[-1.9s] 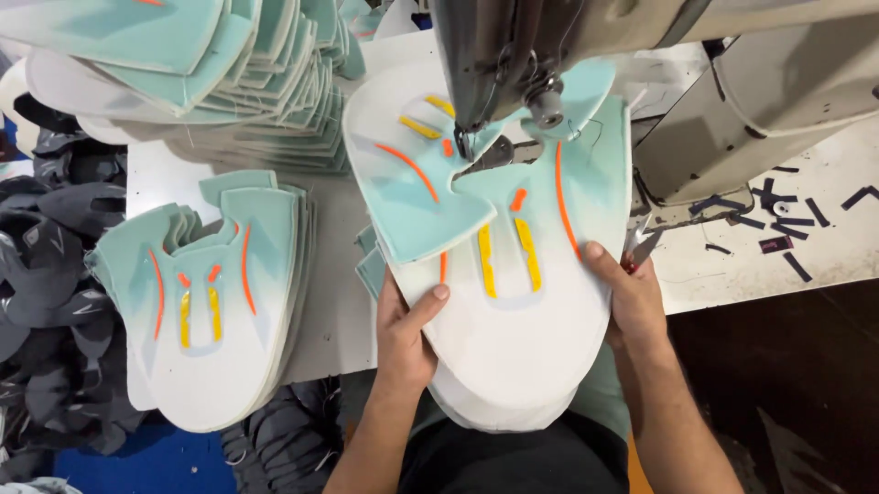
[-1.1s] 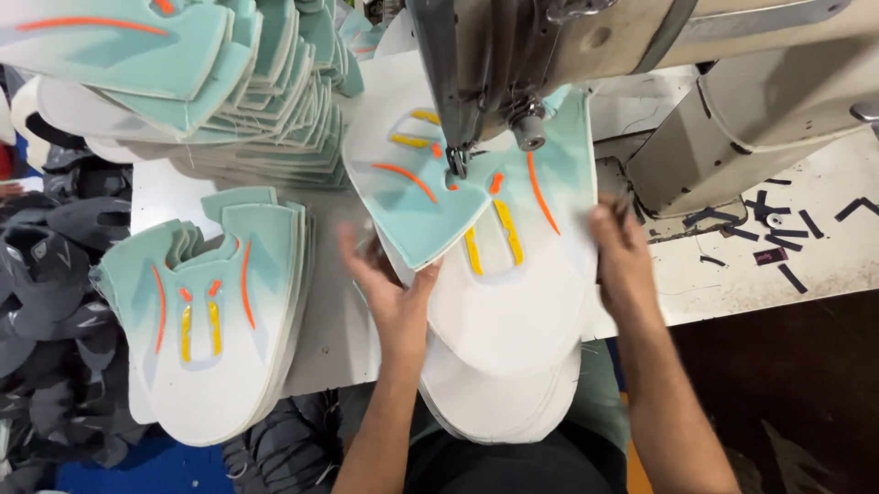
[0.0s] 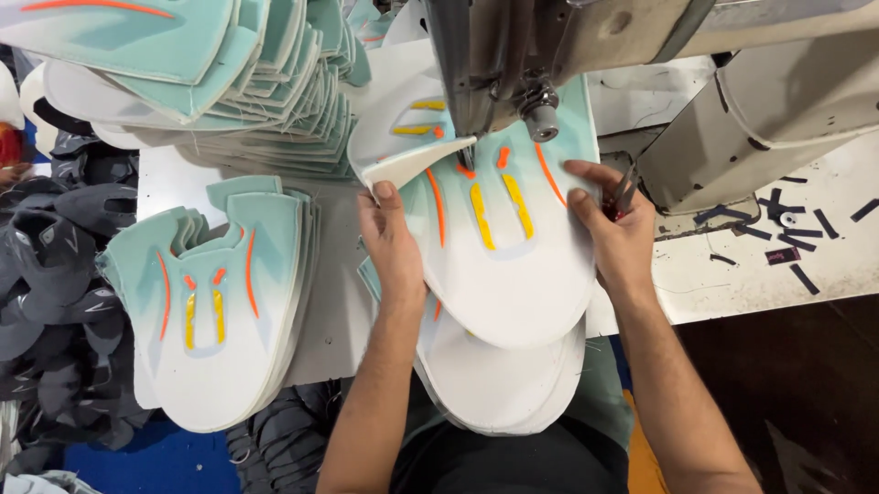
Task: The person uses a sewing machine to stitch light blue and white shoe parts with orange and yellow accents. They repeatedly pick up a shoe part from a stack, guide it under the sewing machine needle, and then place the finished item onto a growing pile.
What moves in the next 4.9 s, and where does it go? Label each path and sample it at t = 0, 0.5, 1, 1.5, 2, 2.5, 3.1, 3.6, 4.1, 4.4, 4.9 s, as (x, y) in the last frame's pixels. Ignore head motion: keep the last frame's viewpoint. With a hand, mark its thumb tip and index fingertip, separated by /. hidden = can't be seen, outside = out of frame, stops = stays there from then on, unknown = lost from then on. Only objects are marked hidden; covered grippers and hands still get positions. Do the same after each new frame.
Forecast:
mint and white shoe upper: (412, 126) (410, 109) (416, 90) (414, 83) (304, 62) (136, 30) stops
mint and white shoe upper: (503, 220) (497, 210) (497, 210) (497, 210) (497, 210) (503, 213) (491, 195) (489, 159) (492, 156) (507, 158) (505, 154)
metal thread snips: (622, 195) (623, 82) (624, 117) (625, 146) (625, 173) (623, 183) (602, 163) (591, 119) (599, 167) (564, 260) (610, 226)
left hand: (382, 185)/(396, 183) (393, 140)/(394, 147) (404, 122)/(392, 62) (396, 91)/(394, 15) unknown
right hand: (570, 193)/(571, 169) (612, 90)/(635, 60) (558, 117)/(555, 98) (518, 118)/(523, 92) (574, 179)/(602, 146) (586, 182)/(582, 156) (555, 164)/(554, 151) (554, 130)/(548, 115) (562, 159)/(563, 141) (548, 239)/(557, 204) (579, 223)/(584, 179)

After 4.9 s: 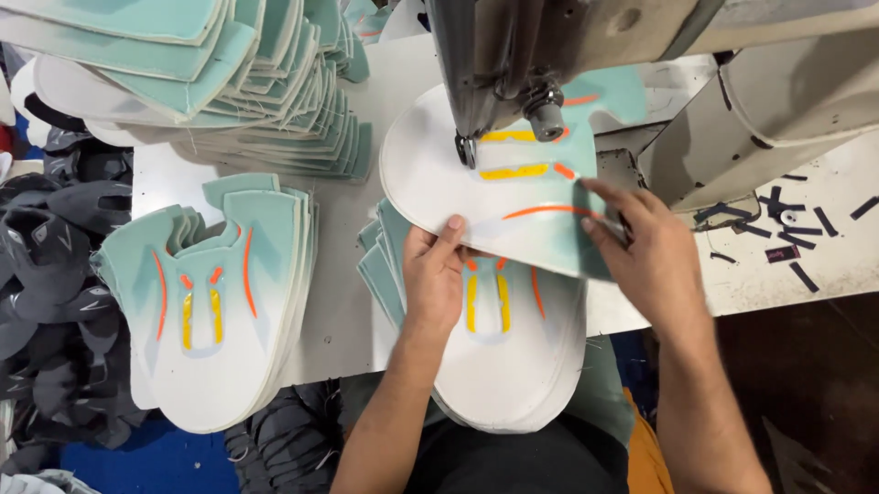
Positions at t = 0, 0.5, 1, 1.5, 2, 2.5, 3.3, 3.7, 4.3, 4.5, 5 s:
mint and white shoe upper: (508, 155) (511, 170) (506, 193) (492, 181) (483, 144) (464, 123) stops
mint and white shoe upper: (489, 307) (489, 307) (489, 307) (489, 307) (489, 307) (489, 307) (513, 316) (494, 287) (501, 240) (502, 222) (501, 209)
metal thread snips: (615, 228) (556, 300) (681, 249) (640, 209) (633, 130) (636, 198) (640, 291) (622, 262) (631, 202) (629, 181) (617, 81)
left hand: (455, 220)/(460, 212) (529, 294)/(519, 260) (424, 286)/(424, 265) (389, 251)/(383, 230) (373, 198)/(367, 176) (452, 339)/(390, 295) (448, 327)/(431, 279) (432, 283)/(424, 248) (443, 242)/(430, 210) (443, 224)/(431, 195) (379, 145)/(342, 107)
right hand: (584, 224)/(589, 180) (566, 302)/(559, 230) (647, 236)/(640, 208) (587, 210)/(587, 177) (586, 142)/(581, 125) (568, 318)/(577, 286) (596, 293)/(594, 268) (569, 265)/(570, 237) (576, 210)/(577, 187) (579, 191)/(580, 166) (607, 83)/(624, 79)

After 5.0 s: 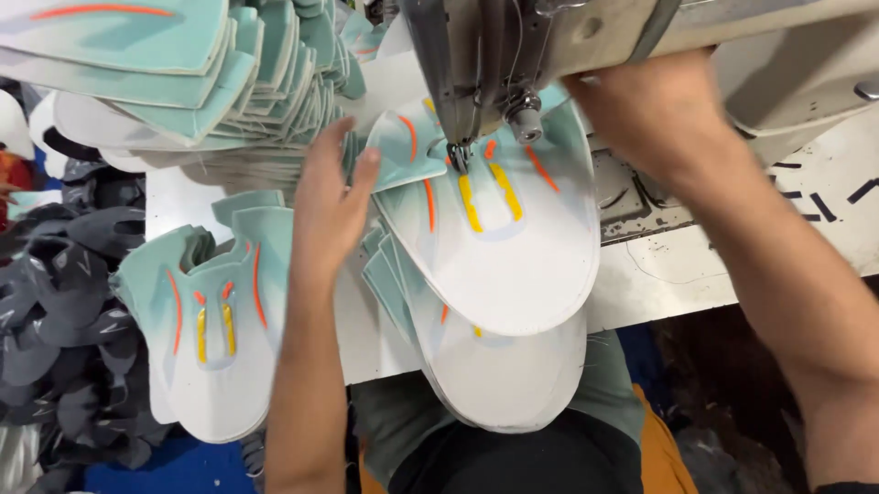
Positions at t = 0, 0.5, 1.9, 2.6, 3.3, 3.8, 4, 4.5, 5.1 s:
mint and white shoe upper: (419, 137) (397, 114) (112, 53) stops
mint and white shoe upper: (490, 206) (490, 206) (490, 206) (478, 183) (476, 156) (491, 159) (483, 157) (486, 180) (475, 178)
metal thread snips: (584, 80) hidden (591, 206) (585, 139) (584, 137) (557, 274) (618, 242) (516, 306) (608, 193)
left hand: (364, 152)/(328, 119) (393, 118)/(375, 76) (399, 272)/(373, 236) (445, 240)/(429, 206) (417, 185)/(413, 164) (462, 239)/(462, 220) (439, 232)/(445, 219) (470, 274)/(449, 240) (381, 247)/(364, 220)
right hand: (575, 82)/(591, 77) (497, 124)/(484, 105) (589, 162)/(590, 130) (543, 147)/(542, 133) (547, 135)/(544, 120) (537, 261)/(533, 231) (583, 227)/(576, 197) (524, 312)/(510, 246) (559, 201)/(564, 185)

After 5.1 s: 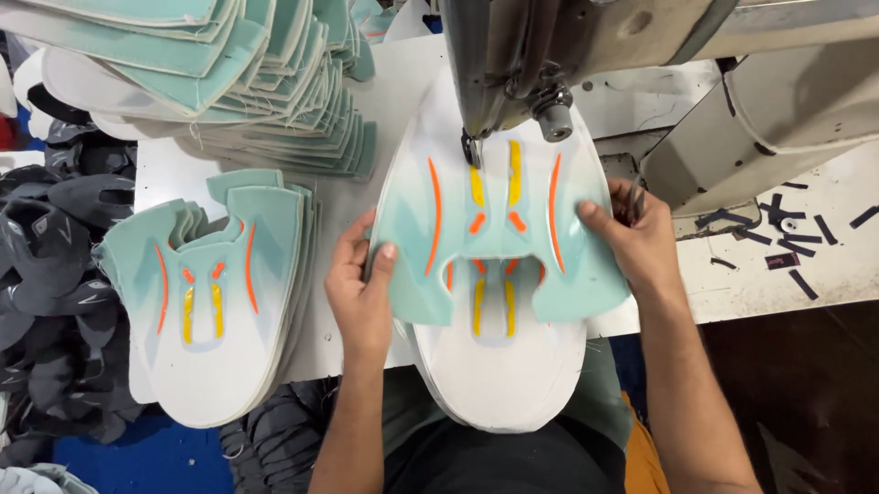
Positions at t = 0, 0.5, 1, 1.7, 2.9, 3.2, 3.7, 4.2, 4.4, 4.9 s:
mint and white shoe upper: (496, 178) (485, 140) (476, 132) (476, 132) (476, 132) (476, 132) (422, 97) (233, 50) (113, 20) (113, 20)
mint and white shoe upper: (494, 313) (494, 313) (494, 313) (504, 282) (496, 222) (503, 214) (503, 214) (503, 214) (503, 214) (493, 210)
metal thread snips: (633, 204) (634, 130) (630, 192) (625, 271) (626, 180) (653, 78) (634, 136) (619, 183) (637, 194) (610, 176)
left hand: (394, 245)/(376, 215) (364, 198)/(355, 174) (468, 337)/(425, 291) (439, 303)/(421, 256) (439, 231)/(421, 199) (359, 168)/(333, 130) (409, 121)/(393, 71) unknown
right hand: (581, 209)/(585, 192) (589, 142)/(587, 137) (576, 332)/(595, 294) (586, 271)/(580, 261) (600, 181)/(593, 175) (643, 90)/(670, 69) (536, 118)/(514, 103) (578, 180)/(600, 147) (599, 188)/(632, 143) (559, 177)/(556, 159)

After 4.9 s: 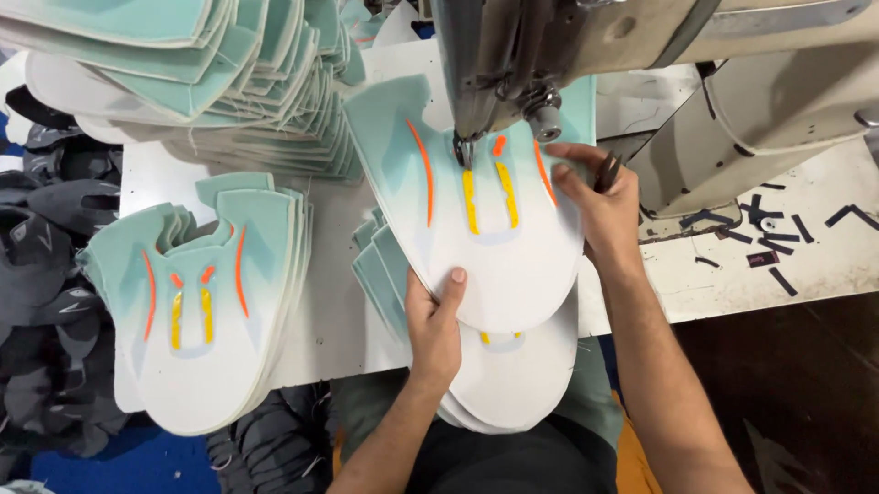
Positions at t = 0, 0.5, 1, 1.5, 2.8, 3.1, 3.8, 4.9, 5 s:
mint and white shoe upper: (490, 206) (491, 168) (490, 142) (511, 152) (495, 189) (482, 163) (465, 128) stops
mint and white shoe upper: (503, 340) (503, 340) (503, 340) (503, 340) (503, 340) (503, 340) (503, 340) (498, 271) (493, 286)
metal thread snips: (606, 173) (604, 125) (595, 109) (575, 264) (628, 217) (630, 179) hidden (626, 244) (625, 271)
left hand: (459, 274)/(443, 240) (460, 229)/(444, 200) (452, 197)/(439, 171) (474, 234)/(460, 208) (392, 249)/(378, 226) (380, 213)/(367, 192) (435, 317)/(384, 282) (429, 268)/(411, 225) (426, 269)/(408, 225)
right hand: (555, 173)/(553, 155) (562, 133)/(559, 119) (557, 112)/(554, 102) (551, 248)/(551, 228) (590, 210)/(614, 161) (573, 180)/(578, 153) (565, 316)/(578, 282) (583, 250)/(575, 234) (583, 257)/(583, 234)

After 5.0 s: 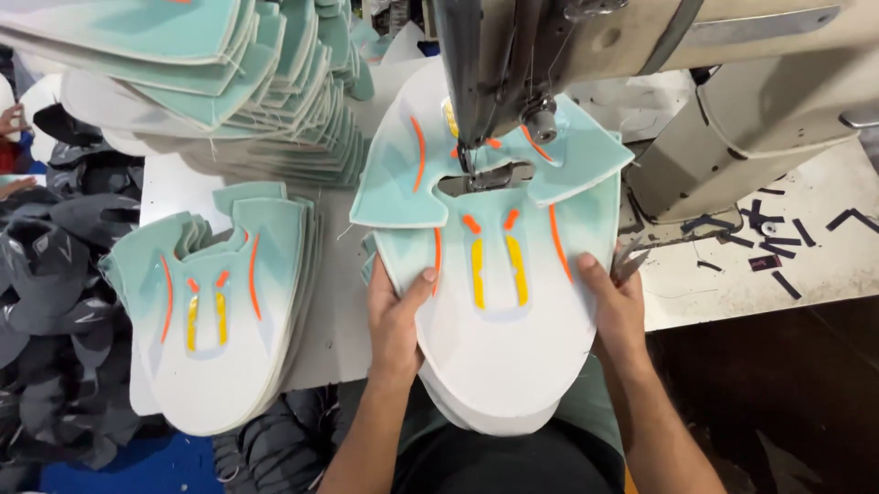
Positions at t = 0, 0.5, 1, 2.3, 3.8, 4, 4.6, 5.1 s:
mint and white shoe upper: (470, 130) (470, 130) (470, 130) outside (134, 15) stops
mint and white shoe upper: (499, 279) (494, 254) (497, 210) (504, 204) (493, 150) (495, 150) (506, 154) (508, 159)
metal thread snips: (628, 265) (611, 223) (617, 167) hidden (592, 126) (596, 155) (619, 251) (558, 254)
left hand: (434, 263)/(416, 223) (431, 242)/(413, 208) (435, 205)/(412, 174) outside (463, 192)/(445, 168) (448, 185)/(443, 167) (463, 225)/(456, 204) (487, 248)/(468, 218)
right hand: (585, 252)/(585, 231) (572, 222)/(568, 209) (574, 173)/(569, 162) (566, 121)/(577, 85) (556, 138)/(553, 118) (558, 150)/(560, 132) (582, 224)/(581, 197) (562, 265)/(557, 205)

